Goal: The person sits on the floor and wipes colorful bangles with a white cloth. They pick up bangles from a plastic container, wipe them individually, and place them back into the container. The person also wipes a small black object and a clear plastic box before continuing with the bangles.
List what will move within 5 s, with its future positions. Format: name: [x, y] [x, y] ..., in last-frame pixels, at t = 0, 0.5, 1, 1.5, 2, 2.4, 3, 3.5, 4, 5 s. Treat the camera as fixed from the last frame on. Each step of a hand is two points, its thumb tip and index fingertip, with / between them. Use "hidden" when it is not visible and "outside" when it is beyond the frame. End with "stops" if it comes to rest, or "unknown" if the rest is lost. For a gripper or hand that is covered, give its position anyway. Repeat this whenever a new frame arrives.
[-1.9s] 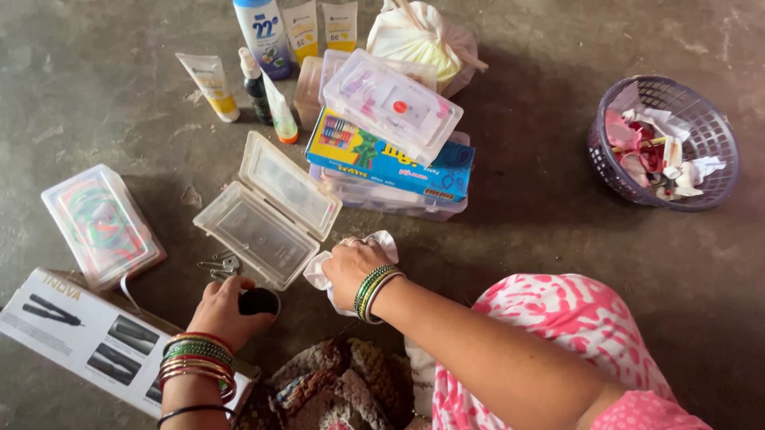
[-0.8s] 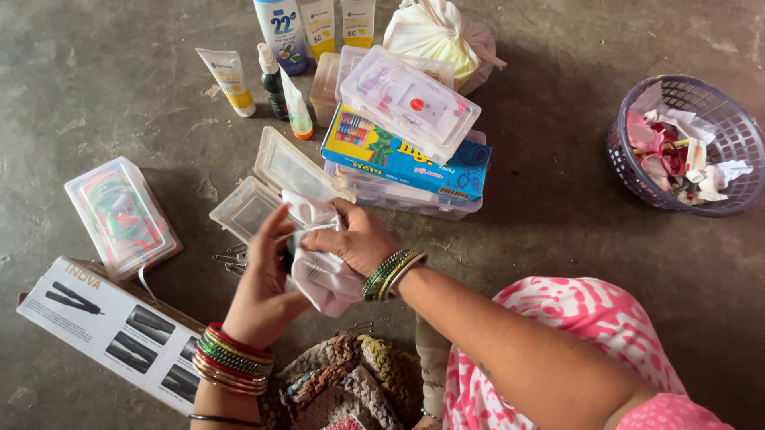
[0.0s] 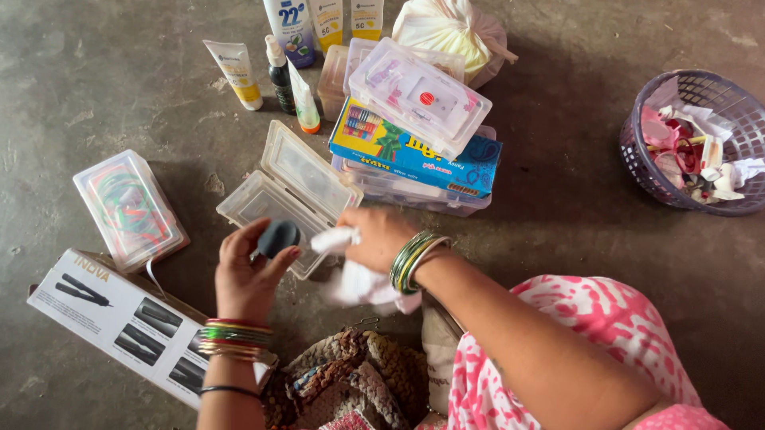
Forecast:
white cloth: [362, 275] [364, 307] [364, 301] [350, 292] [346, 288] [345, 289] [346, 293] [346, 293] [346, 293] [330, 309]
small round black object: [279, 239] [305, 244] stops
clear yellowish hinged plastic box: [288, 201] [284, 204] [284, 197] [290, 201] [284, 207] [284, 208] [269, 215] stops
bunch of small metal clips and pins: [242, 255] [242, 255] [242, 255] [254, 268] [264, 279] [265, 279] [230, 283] [229, 285] [224, 280] [211, 275]
left hand: [294, 251]/[268, 221] [233, 251]/[229, 230] [236, 273]/[229, 239] [286, 279]/[268, 245] [282, 279]/[239, 259] [268, 273]/[264, 269] [223, 262]/[221, 249] [188, 256]/[219, 252] [194, 255]/[217, 252] [189, 253]/[203, 247]
right hand: [345, 249]/[344, 230] [346, 288]/[323, 243] [353, 282]/[337, 238] [343, 271]/[339, 230] [331, 275]/[342, 228] [333, 268]/[341, 245] [280, 300]/[276, 293] [279, 289]/[277, 286] [231, 248]/[228, 254] [295, 335]/[295, 308]

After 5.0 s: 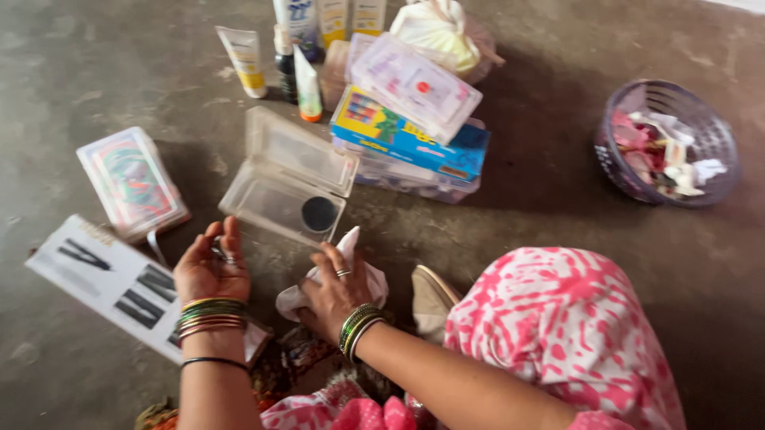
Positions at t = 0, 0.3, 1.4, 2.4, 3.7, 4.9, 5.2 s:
white cloth: [335, 284] [347, 274] [258, 252] [295, 278] [298, 270] stops
clear yellowish hinged plastic box: [290, 182] [290, 182] [290, 182] [290, 182] [290, 182] [255, 185] [255, 179]
bunch of small metal clips and pins: [220, 253] [231, 260] hidden [254, 191] [254, 191] [241, 184] [243, 181]
left hand: [199, 234]/[212, 228] [207, 244]/[219, 236] [233, 220]/[235, 200] [270, 242]/[253, 231] [271, 214]/[228, 198] [253, 242]/[230, 195] [242, 229]/[232, 194]
right hand: [300, 309]/[301, 283] [312, 287]/[310, 278] [277, 250]/[268, 235] [298, 273]/[291, 254] [305, 190]/[306, 138] [285, 235]/[279, 210] [292, 230]/[288, 197]

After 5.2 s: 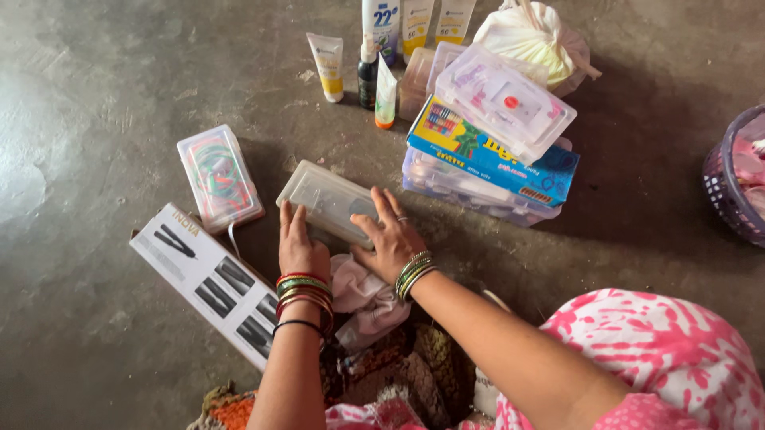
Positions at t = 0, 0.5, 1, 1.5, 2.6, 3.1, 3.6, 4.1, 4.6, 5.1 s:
white cloth: [365, 301] [365, 301] [365, 301] [365, 301] [335, 319] [380, 239] [401, 323] [410, 389] [373, 270] [354, 241]
clear yellowish hinged plastic box: [332, 205] [330, 207] [333, 201] [334, 174] [347, 143] stops
bunch of small metal clips and pins: [311, 195] [313, 201] [319, 197] [323, 171] hidden hidden hidden hidden hidden hidden
left hand: [308, 243]/[301, 208] [300, 215]/[277, 196] [284, 207]/[271, 196] [269, 198]/[278, 184] [307, 222]/[297, 210] [338, 233]/[294, 213] [332, 311]/[302, 290] [322, 303]/[338, 294] [294, 210]/[287, 203] [280, 202]/[222, 183]
right hand: [355, 249]/[355, 216] [350, 255]/[361, 200] [341, 251]/[366, 193] [351, 217]/[359, 165] [335, 325]/[326, 280] [358, 217]/[361, 204] [373, 279]/[344, 281] [351, 284]/[362, 241] [346, 225]/[323, 226] [345, 237]/[338, 242]

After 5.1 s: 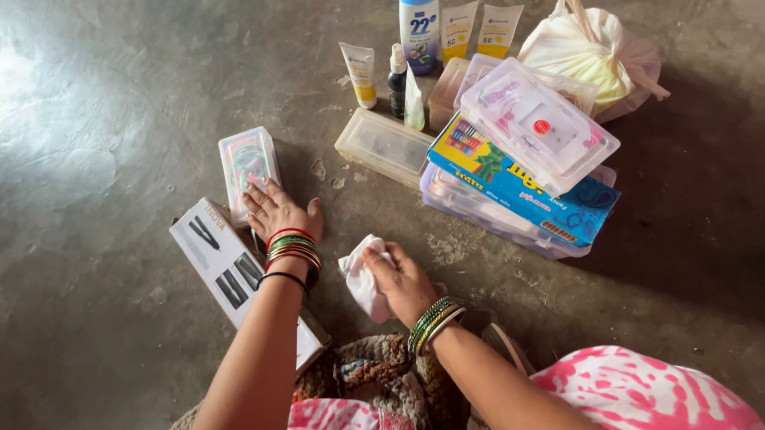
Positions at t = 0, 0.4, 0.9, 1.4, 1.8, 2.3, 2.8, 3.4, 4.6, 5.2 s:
white cloth: [366, 275] [369, 266] [385, 261] [409, 276] [408, 279] [408, 277] [407, 277] [407, 278] [411, 331] [417, 285]
clear lilac hinged bangle box: [251, 173] [293, 215] [338, 261] [356, 250] [356, 248] [355, 248] [354, 248] [351, 251] [362, 251] [376, 224]
bunch of orange, green and white bangles: [250, 168] [292, 211] [335, 257] [356, 246] [355, 243] [355, 242] [354, 242] [352, 245] [363, 262] [356, 246]
left hand: [317, 203]/[263, 181] [362, 253]/[317, 224] [344, 305]/[334, 281] [357, 276]/[354, 265] [364, 279]/[356, 279] [365, 279]/[354, 277] [365, 280]/[356, 278] [324, 239]/[322, 241] [329, 226]/[343, 207] [367, 275]/[359, 229]
right hand: [370, 254]/[365, 256] [373, 243]/[372, 242] [392, 230]/[403, 215] [391, 280]/[397, 248] [393, 280]/[404, 248] [392, 279]/[402, 247] [395, 280]/[403, 248] [394, 282]/[397, 251] [399, 305]/[396, 289] [415, 267]/[418, 248]

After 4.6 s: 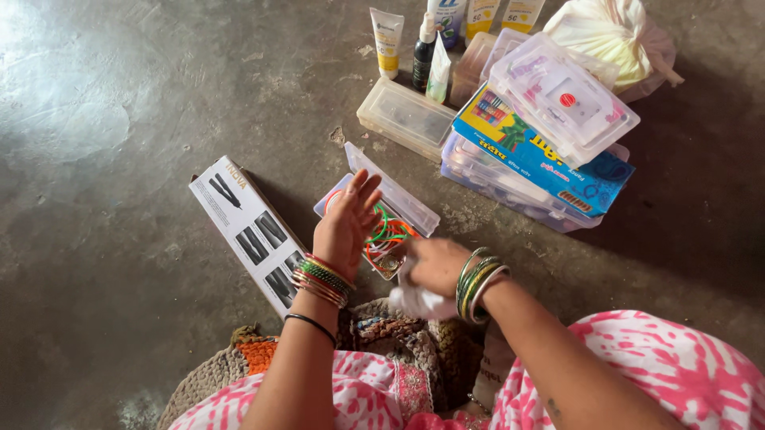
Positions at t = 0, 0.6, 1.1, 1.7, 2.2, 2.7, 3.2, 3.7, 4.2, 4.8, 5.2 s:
white cloth: [421, 299] [426, 258] [409, 244] [412, 236] [414, 232] [413, 237] [442, 234] [445, 240] [414, 250] [395, 282] [449, 236]
clear lilac hinged bangle box: [380, 217] [390, 195] [372, 182] [352, 179] [340, 190] [340, 193] [411, 179] [409, 183] [358, 184] [304, 246] [408, 182]
bunch of orange, green and white bangles: [378, 229] [371, 216] [349, 214] [329, 228] [323, 239] [323, 246] [326, 237] [309, 233] [313, 244] stops
white hair straightener carton: [259, 242] [259, 242] [259, 242] [222, 264] [222, 274] stops
left hand: [349, 190]/[362, 175] [380, 244]/[375, 198] [331, 222]/[336, 193] [324, 247]/[295, 217] [326, 245]/[307, 227] [332, 233]/[304, 215] [335, 240]/[316, 197] [347, 246]/[309, 218] [369, 220]/[355, 202] [294, 203]/[291, 193] [372, 220]/[371, 228]
right hand: [411, 272]/[407, 258] [425, 240]/[428, 223] [406, 214]/[415, 205] [404, 219]/[416, 210] [407, 223]/[412, 215] [406, 228]/[410, 218] [445, 203]/[451, 204] [447, 209]/[454, 199] [414, 213]/[412, 211] [375, 250]/[378, 247] [460, 201]/[462, 198]

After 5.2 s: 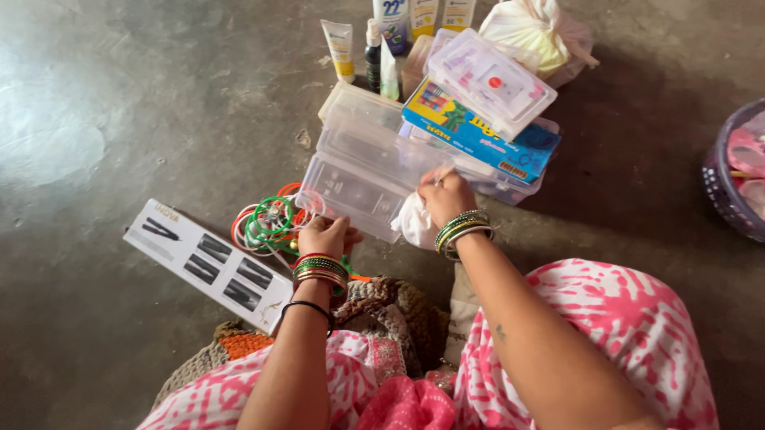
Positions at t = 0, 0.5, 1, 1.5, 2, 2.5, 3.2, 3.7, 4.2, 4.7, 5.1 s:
white cloth: [415, 221] [427, 226] [403, 233] [357, 313] [347, 286] [380, 268] [380, 295] [391, 296] [361, 238] [371, 212] [377, 222]
clear lilac hinged bangle box: [371, 173] [391, 183] [403, 189] stops
green bangle: hidden hidden hidden hidden hidden [343, 281] [341, 268] [336, 242] [346, 223] [360, 219] [365, 213]
left hand: [345, 216]/[345, 224] [355, 229]/[355, 229] [323, 217]/[320, 204] [327, 326]/[302, 307] [327, 302]/[298, 279] [310, 248]/[307, 241] [329, 263]/[319, 251] [333, 244]/[328, 236] [344, 235]/[339, 212] [351, 233]/[364, 237] [350, 234]/[365, 226]
right hand: [421, 188]/[423, 185] [435, 196]/[458, 185] [426, 215]/[446, 205] [384, 286]/[390, 279] [364, 257]/[386, 237] [375, 245]/[380, 232] [371, 301]/[375, 271] [379, 282]/[380, 265] [359, 246]/[350, 213] [373, 221]/[360, 204] [377, 218]/[362, 199]

